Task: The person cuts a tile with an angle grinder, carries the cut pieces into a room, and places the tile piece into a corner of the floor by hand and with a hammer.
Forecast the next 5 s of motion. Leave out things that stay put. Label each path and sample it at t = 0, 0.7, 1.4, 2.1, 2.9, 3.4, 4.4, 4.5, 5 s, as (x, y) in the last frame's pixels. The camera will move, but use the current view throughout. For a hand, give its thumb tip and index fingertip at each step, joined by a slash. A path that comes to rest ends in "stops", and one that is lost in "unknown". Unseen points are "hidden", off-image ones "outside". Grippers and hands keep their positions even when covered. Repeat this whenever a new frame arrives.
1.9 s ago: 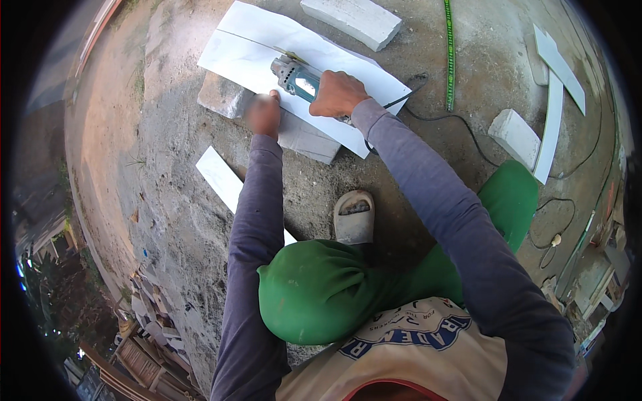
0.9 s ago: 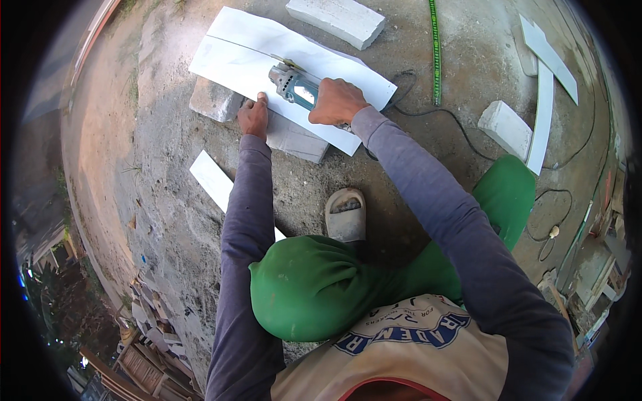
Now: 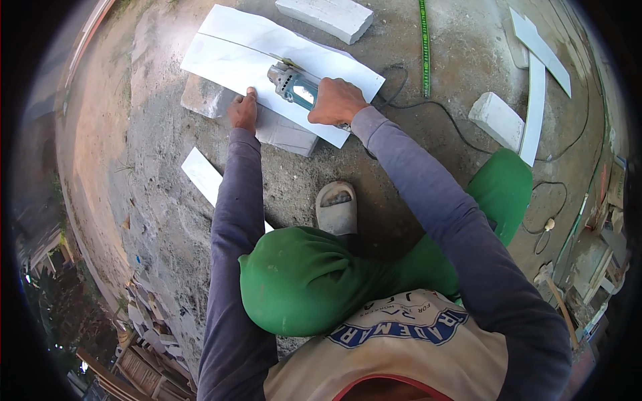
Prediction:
teal angle grinder: (300, 90) (307, 94) (321, 98) (408, 109) (333, 94) (321, 92) stops
wide white marble-look tile: (256, 72) (258, 72) (265, 71) (279, 77) (270, 69) (266, 74) (269, 79) stops
left hand: (250, 89)/(253, 101) (252, 89)/(253, 98) (252, 86)/(255, 95) (313, 117)/(270, 115) (337, 130)/(341, 132) (331, 132)/(336, 129) (332, 131)/(336, 127) stops
right hand: (323, 116)/(328, 106) (331, 120)/(337, 110) (345, 124)/(355, 115) (430, 142)/(437, 132) (354, 129)/(363, 114) (347, 123)/(350, 111) (347, 121)/(351, 112) (345, 119)/(349, 110) (346, 122)/(352, 106)

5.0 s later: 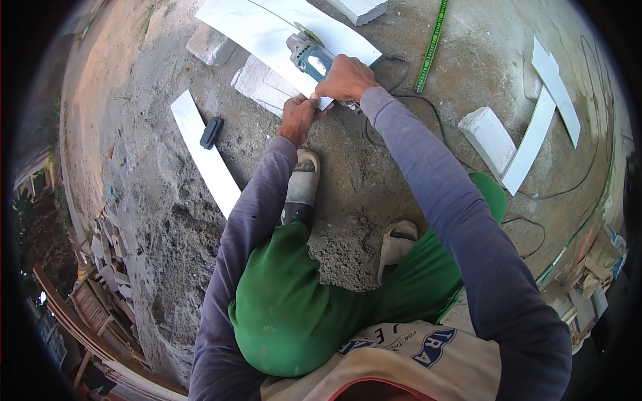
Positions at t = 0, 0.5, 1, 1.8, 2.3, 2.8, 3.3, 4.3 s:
teal angle grinder: (315, 62) (322, 68) (329, 74) (335, 80) (338, 83) (341, 86) (344, 89) (348, 94)
right hand: (326, 92)/(338, 80) (328, 100)/(346, 87) (343, 104)/(353, 92) (348, 110)/(358, 98) (353, 114)/(361, 104) (359, 117)/(367, 109) (362, 119)/(370, 112) (364, 124)/(370, 115)

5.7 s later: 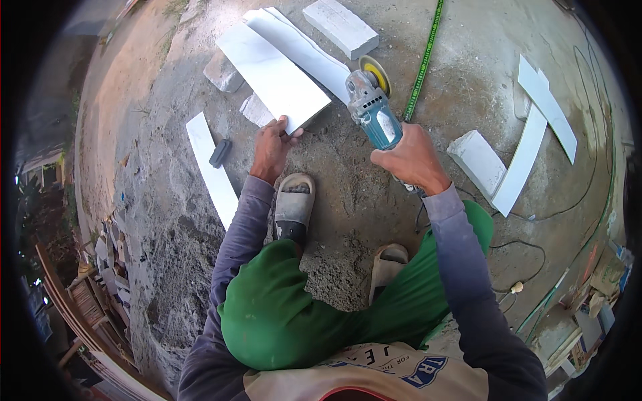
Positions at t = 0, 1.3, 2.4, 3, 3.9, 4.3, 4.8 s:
teal angle grinder: (378, 120) (362, 119) (358, 124) (462, 81) (470, 84) (469, 91) (469, 91)
wide white marble-look tile: (274, 76) (270, 83) (265, 83) (265, 83) (265, 83) (249, 93) (252, 92)
left hand: (284, 118)/(292, 120) (330, 120)/(349, 147) (362, 133)/(368, 131) (264, 134)/(271, 129) (220, 198)/(213, 207) (213, 181)/(207, 187) (244, 118)/(265, 119)
right hand: (384, 155)/(395, 150) (359, 153)/(369, 152) (350, 152)/(365, 143) (443, 91)/(452, 99) (454, 89)/(478, 97) (316, 118)/(335, 104) (287, 140)/(295, 146)

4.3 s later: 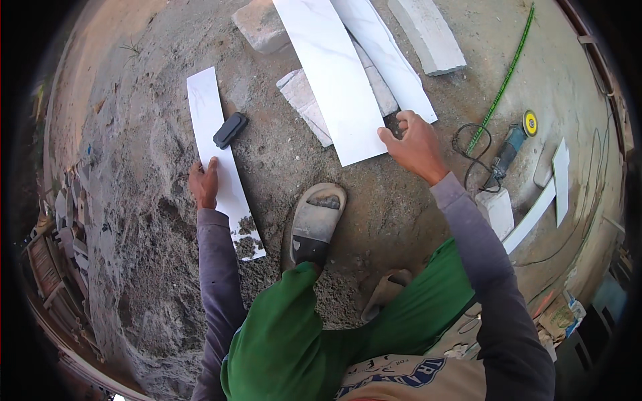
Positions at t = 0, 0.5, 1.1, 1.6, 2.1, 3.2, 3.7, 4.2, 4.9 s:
wide white marble-look tile: (331, 72) (329, 71) (175, 73) (128, 348) hidden hidden (591, 339) (575, 343) hidden
narrow white tile strip: (561, 180) (561, 180) (561, 180) (561, 180) (561, 180) (561, 180) (556, 188) (551, 198) (623, 225)
left hand: (217, 155)/(205, 159) (304, 99)/(323, 106) (143, 120)/(151, 128) (111, 390)/(102, 372) unknown
right hand: (392, 133)/(410, 122) (353, 149)/(356, 157) (500, 271)/(493, 272) outside outside (582, 325)/(578, 323) (581, 220)/(578, 211) (575, 206)/(571, 202) unknown

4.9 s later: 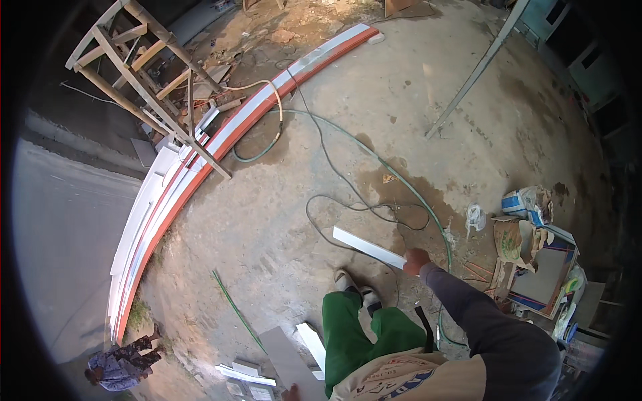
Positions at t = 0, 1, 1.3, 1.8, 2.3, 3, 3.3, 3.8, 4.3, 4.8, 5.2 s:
wide white marble-look tile: (288, 362) (298, 129) (312, 110) (308, 78) (299, 56) (300, 51) (266, 44) (229, 35) (214, 34) (188, 35) (173, 29)
narrow white tile strip: (376, 252) (437, 152) (436, 97) (413, 50) (381, 27) (345, 5) outside (283, 13) outside outside outside
left hand: (295, 378)/(294, 383) (299, 130)/(296, 138) (306, 115)/(298, 126) (306, 76)/(304, 87) (299, 52)/(298, 61) (299, 48)/(299, 56) (265, 41)/(265, 49) (231, 31)/(232, 36) (212, 29)/(211, 35) (190, 30)/(189, 35) (172, 28)/(171, 32)
right hand: (407, 267)/(410, 262) (443, 174)/(448, 179) (433, 87)/(438, 92) (417, 42)/(423, 46) (390, 17)/(395, 19) outside outside (292, 1)/(296, 1) outside outside outside

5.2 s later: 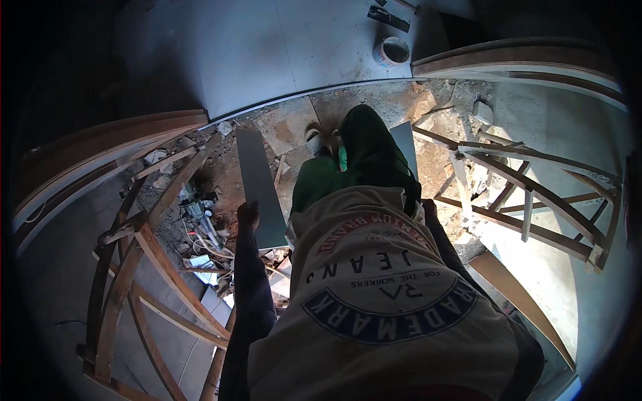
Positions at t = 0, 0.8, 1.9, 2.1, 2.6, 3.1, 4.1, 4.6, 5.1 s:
wide white marble-look tile: (260, 188) (221, 103) outside outside hidden hidden hidden hidden hidden
narrow white tile strip: (405, 152) (371, 48) outside outside outside outside hidden hidden hidden
left hand: (258, 201)/(256, 205) (216, 108)/(213, 121) outside outside unknown
right hand: (413, 205)/(416, 206) (389, 80)/(396, 83) outside outside outside unknown

